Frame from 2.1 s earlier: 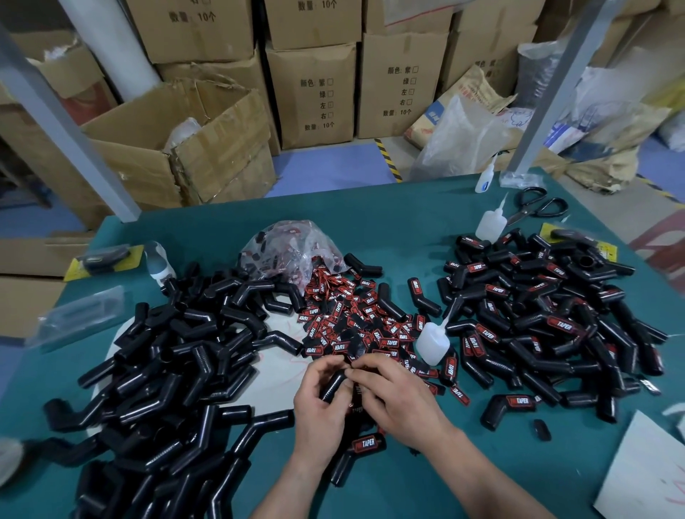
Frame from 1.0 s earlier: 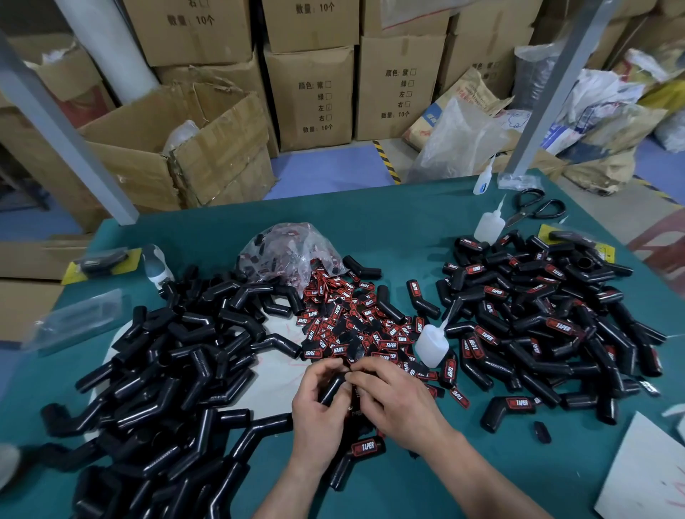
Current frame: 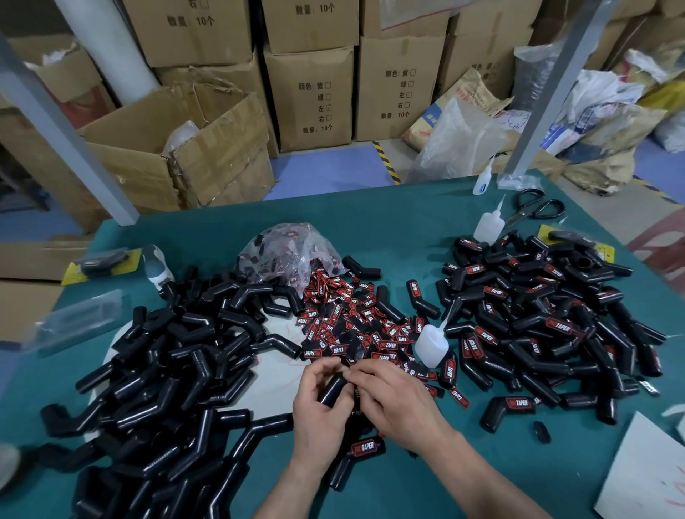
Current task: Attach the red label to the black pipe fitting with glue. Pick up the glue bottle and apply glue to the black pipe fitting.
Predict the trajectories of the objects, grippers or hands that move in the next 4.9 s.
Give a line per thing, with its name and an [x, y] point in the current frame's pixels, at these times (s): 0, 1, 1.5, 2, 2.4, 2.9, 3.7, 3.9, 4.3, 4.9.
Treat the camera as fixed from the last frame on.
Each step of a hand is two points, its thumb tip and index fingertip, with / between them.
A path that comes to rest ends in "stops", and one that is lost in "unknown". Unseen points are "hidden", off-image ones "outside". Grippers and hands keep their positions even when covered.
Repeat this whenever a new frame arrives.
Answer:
black pipe fitting with red label: [339, 383] [352, 434] stops
black angled pipe fitting: [289, 293] [289, 293] [290, 295] [321, 350] [333, 368] [326, 360] [329, 362] [335, 367] [343, 369] [346, 372]
white plastic glue bottle: [431, 346] [431, 346] [431, 346] [431, 346] [431, 346] [405, 365] [453, 354] [459, 361] [462, 374] [459, 370]
left hand: [349, 388]/[340, 359] [307, 379]/[326, 379] [318, 366]/[319, 359] [332, 372]/[299, 344] [336, 374]/[331, 356] [325, 364]/[317, 347] [330, 370]/[316, 355] [337, 375]/[324, 354] [344, 380]/[332, 357] [348, 383]/[336, 363]
right hand: [361, 385]/[347, 372] [352, 421]/[348, 408] [292, 311]/[302, 297] [342, 356]/[335, 336] [424, 357]/[456, 324] [390, 374]/[405, 337] [447, 358]/[444, 347] [459, 363]/[458, 348] [460, 378]/[469, 370] [457, 370]/[464, 366]

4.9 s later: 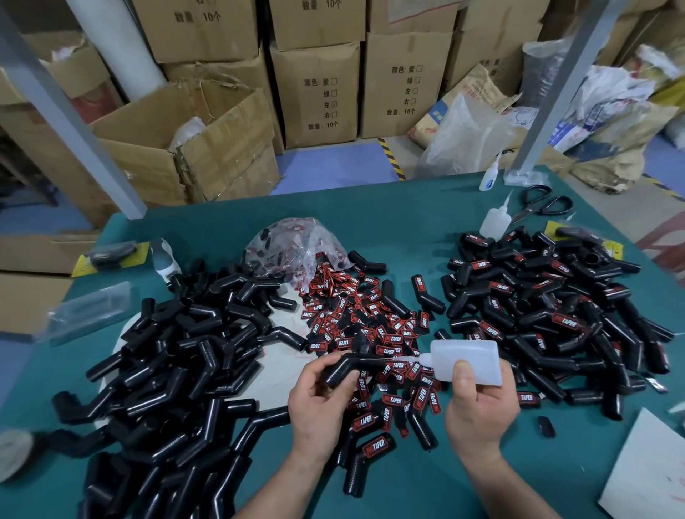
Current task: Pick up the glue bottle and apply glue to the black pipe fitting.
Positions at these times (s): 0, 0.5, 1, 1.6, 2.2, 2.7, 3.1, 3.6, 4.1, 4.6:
right hand: [463, 363]/[470, 358] [460, 362]/[463, 354] [459, 359]/[464, 355] [456, 359]/[459, 349] stops

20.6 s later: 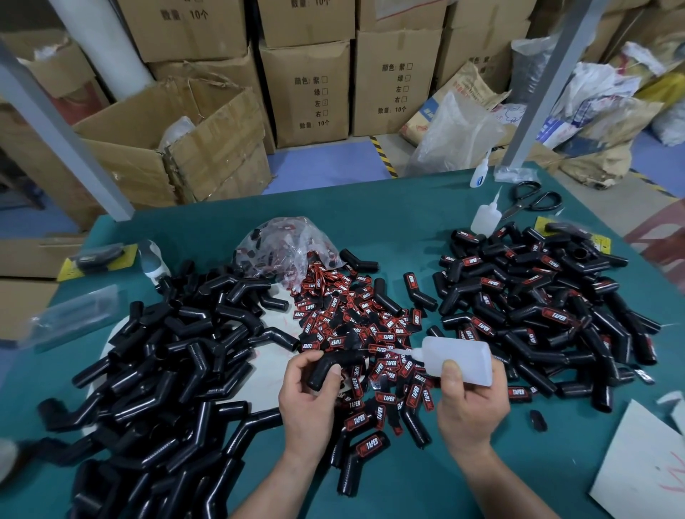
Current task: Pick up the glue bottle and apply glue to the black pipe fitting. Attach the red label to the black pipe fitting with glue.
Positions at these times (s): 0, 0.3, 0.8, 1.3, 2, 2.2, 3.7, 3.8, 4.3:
white plastic glue bottle: [456, 360] [440, 353] [435, 340] [427, 337] stops
left hand: [335, 370]/[326, 356] [334, 370]/[323, 357] [336, 369]/[329, 349] [334, 367]/[324, 348] [331, 366]/[322, 347] [333, 364]/[322, 345] [355, 370]/[353, 361] [358, 368]/[356, 362] [355, 367]/[354, 368]
right hand: [450, 363]/[459, 355] [423, 356]/[447, 336] [424, 343]/[428, 323] [416, 341]/[428, 327] [416, 342]/[450, 310] [400, 355]/[409, 337] [351, 362]/[351, 356] [355, 364]/[354, 359] [360, 362]/[356, 360]

